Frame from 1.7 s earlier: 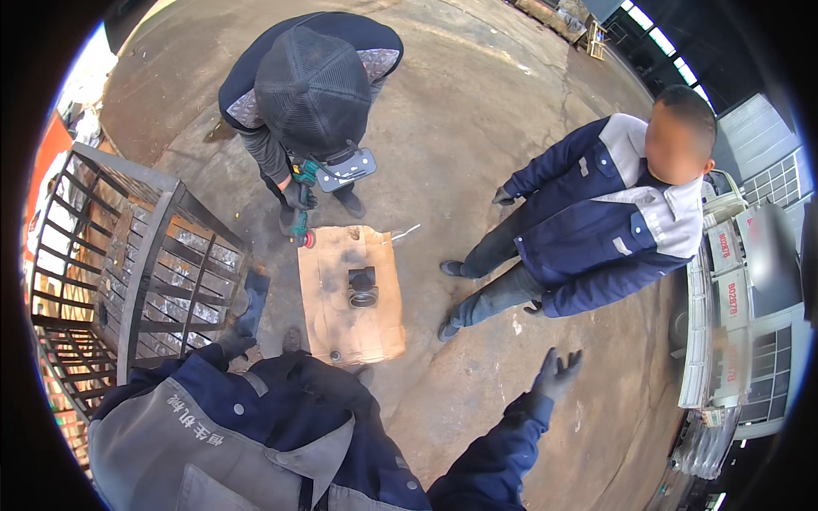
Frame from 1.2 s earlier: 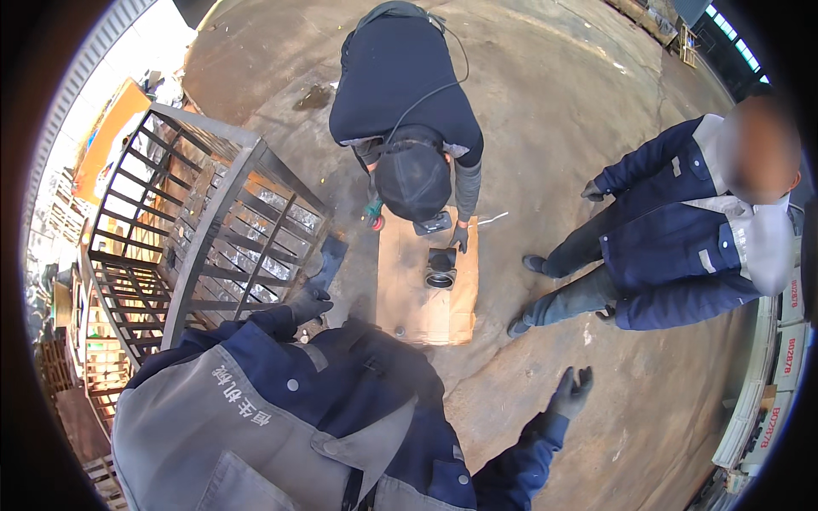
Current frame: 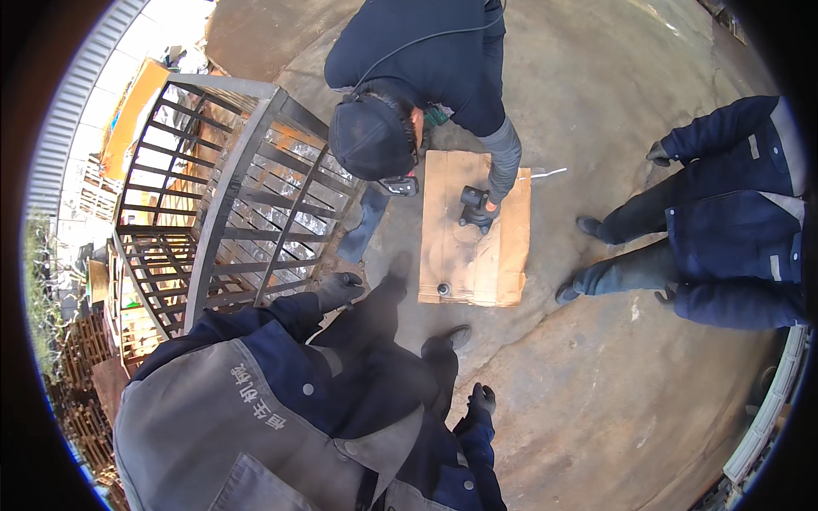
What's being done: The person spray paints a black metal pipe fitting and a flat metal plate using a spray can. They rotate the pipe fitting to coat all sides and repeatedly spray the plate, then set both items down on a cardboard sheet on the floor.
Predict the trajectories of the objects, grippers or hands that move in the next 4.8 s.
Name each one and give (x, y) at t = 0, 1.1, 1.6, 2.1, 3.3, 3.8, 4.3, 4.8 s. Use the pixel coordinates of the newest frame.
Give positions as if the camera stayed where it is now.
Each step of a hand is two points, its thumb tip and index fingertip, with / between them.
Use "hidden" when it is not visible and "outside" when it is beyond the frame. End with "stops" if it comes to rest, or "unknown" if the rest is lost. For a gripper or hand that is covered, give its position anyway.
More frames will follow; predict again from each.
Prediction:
black flanged metal pipe fitting: (477, 210) (477, 210) (477, 210) (477, 210) (471, 238) (458, 233) (467, 240) (484, 233)
left hand: (363, 291)/(361, 285) (372, 272)/(373, 266) (414, 263)/(411, 260) (463, 206)/(457, 200) (456, 209)/(455, 217) (443, 216)/(442, 217) (476, 214)/(477, 211) (491, 235)/(497, 229)
right hand: (474, 383)/(482, 386) (446, 355)/(451, 357) (466, 322)/(479, 324) (479, 266)/(491, 269) (449, 216)/(451, 220) (468, 243)/(481, 247) (467, 243)/(461, 239) (462, 243)/(453, 245)

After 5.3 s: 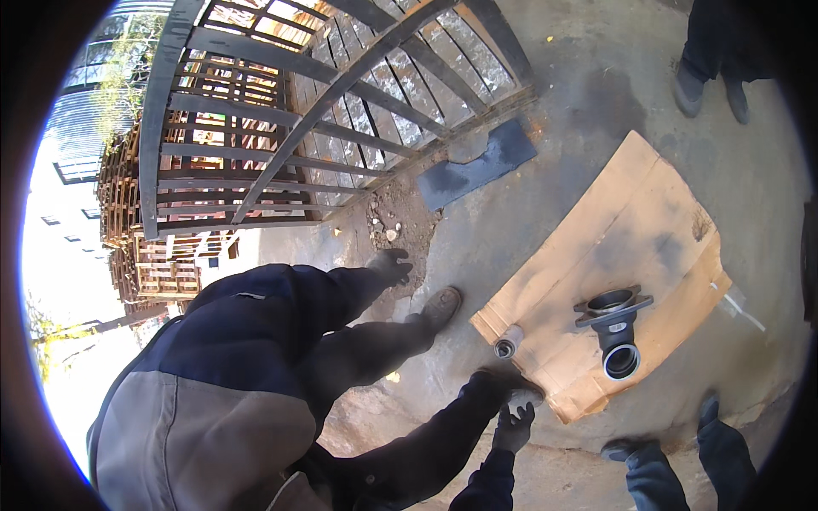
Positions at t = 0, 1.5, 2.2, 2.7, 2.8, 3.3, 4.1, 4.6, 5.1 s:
spray paint can: (509, 342) (515, 372) (523, 402) (559, 381) (566, 376) (574, 364) (575, 365) (555, 385) (528, 377)
flat black plate with curved notch: (479, 169) (487, 167) (526, 199) (522, 204) (521, 204) (520, 205) (519, 203) (514, 194) (516, 194)
left hand: (410, 266)/(406, 257) (444, 187)/(445, 192) (479, 238)/(483, 236) (477, 242)/(481, 242) (476, 241)/(479, 240) (472, 243)/(477, 243) (469, 242)/(477, 238) (467, 236)/(473, 233) (470, 233)/(476, 230)
right hand: (504, 403)/(532, 398) (513, 370)/(547, 367) (545, 401)/(566, 396) (564, 360)/(604, 355) (577, 345)/(622, 344) (583, 335)/(628, 324) (581, 334)/(626, 324) (563, 352)/(602, 354) (573, 391)/(591, 399)

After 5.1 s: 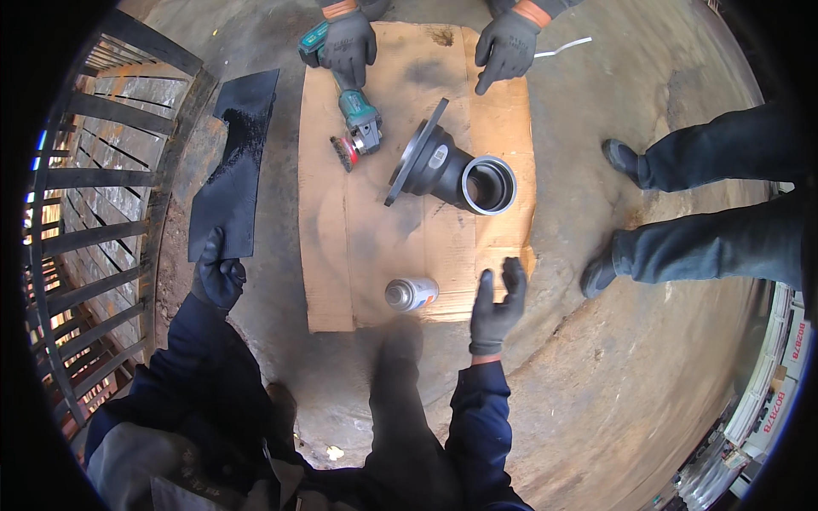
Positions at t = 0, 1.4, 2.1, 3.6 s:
right hand: (480, 275)/(510, 261) (513, 306)/(521, 314) (491, 311)/(498, 311) (511, 318)/(513, 318)

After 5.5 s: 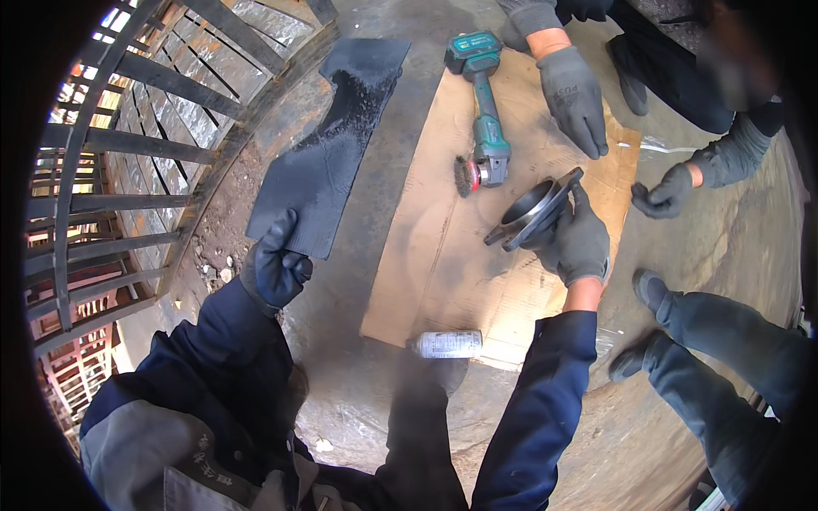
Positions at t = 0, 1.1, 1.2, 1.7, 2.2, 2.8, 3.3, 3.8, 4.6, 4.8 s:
black flanged metal pipe fitting: (547, 224) (559, 238) stops
spray paint can: (447, 344) (438, 343) (437, 345) (459, 355) (475, 381) (475, 378) (488, 376) (528, 349) (564, 319) (540, 325)
flat black plate with curved notch: (332, 147) (351, 147) (353, 149) (463, 177) (537, 192) (562, 185) stops
left hand: (284, 214)/(290, 214) (296, 217)/(307, 212) (297, 220)/(308, 216) (382, 274)/(384, 278) (476, 258)/(470, 245) (508, 244)/(503, 229) (510, 246)/(508, 222) (508, 246)/(507, 223) (509, 246)/(511, 227) (510, 247)/(511, 233)
right hand: (561, 213)/(575, 180) (427, 352)/(437, 327) (426, 349)/(431, 326) (447, 350)/(473, 317) (482, 365)/(512, 339) (486, 363)/(517, 337) (500, 357)/(529, 334) (538, 329)/(579, 306) (569, 293)/(608, 265) (536, 296)/(572, 262)

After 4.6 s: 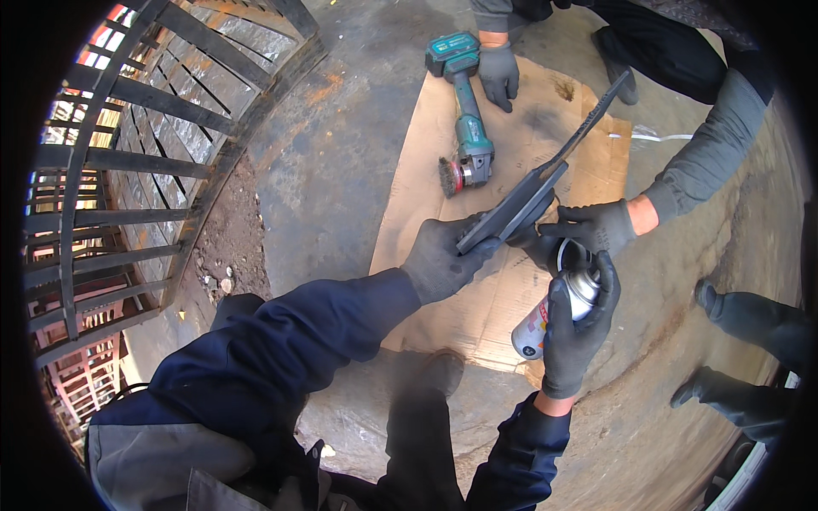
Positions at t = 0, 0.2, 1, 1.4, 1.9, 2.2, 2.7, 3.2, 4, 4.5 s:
black flanged metal pipe fitting: (543, 235) (543, 235) (543, 235) (543, 235) (543, 235) (543, 235) (543, 235) (545, 229) (520, 295) (499, 276)
spray paint can: (552, 316) (528, 324) (532, 338) (528, 371) (548, 367) (548, 368) hidden hidden (551, 370) (551, 370)
flat black plate with curved notch: (537, 181) (538, 180) (537, 177) (427, 133) (319, 168) (326, 169) stops
left hand: (491, 244)/(493, 225) (491, 244)/(493, 230) (492, 242)/(490, 234) (385, 217)/(387, 216) (305, 224)/(311, 223) (332, 237)/(334, 239) (487, 199)/(492, 194) (522, 178)/(528, 207) (523, 250)/(539, 279) (506, 230)/(513, 261)
right hand: (554, 288)/(595, 257) (520, 293)/(556, 256) (521, 316)/(560, 283) (534, 355)/(578, 352) (547, 366)/(587, 373) (552, 376)/(593, 384) (557, 288)/(581, 274) (590, 256)/(598, 246) (556, 326)/(559, 310) (531, 319)/(543, 307)

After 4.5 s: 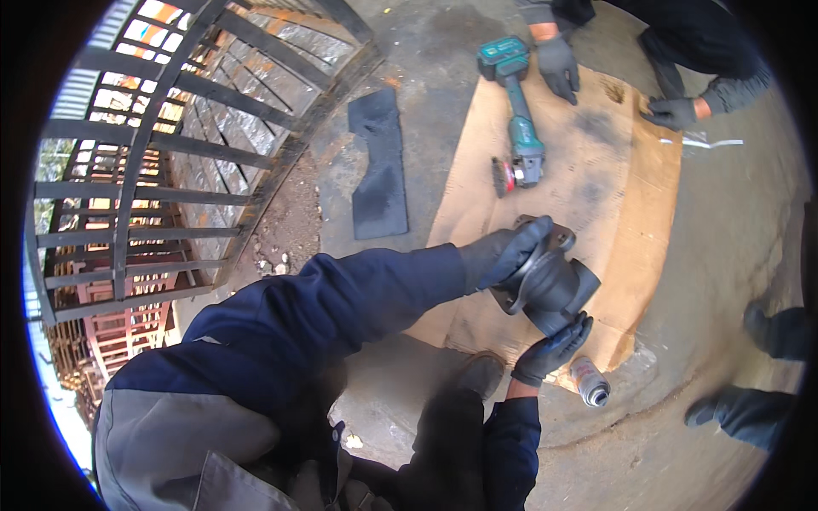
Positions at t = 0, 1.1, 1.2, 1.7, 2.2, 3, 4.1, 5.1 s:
spray paint can: (589, 382) (592, 381) (595, 379) (576, 415) (554, 414) (549, 387) (544, 366) (564, 370)
flat black plate with curved notch: (381, 164) (377, 165) (378, 167) (473, 189) (549, 236) (584, 252) (576, 244) (594, 245)
left hand: (549, 225)/(558, 260) (373, 222)/(366, 225) (368, 220)/(364, 219) (410, 282)/(416, 264) (475, 323)/(484, 278) (505, 330)/(525, 283) (508, 336)/(540, 262) (503, 338)/(550, 266)
right hand: (576, 326)/(589, 316) (590, 379)/(620, 389) (594, 376)/(622, 383) (604, 414)/(627, 401) (579, 404)/(614, 388) (551, 371)/(600, 343) (538, 349)/(582, 318) (552, 356)/(601, 323)

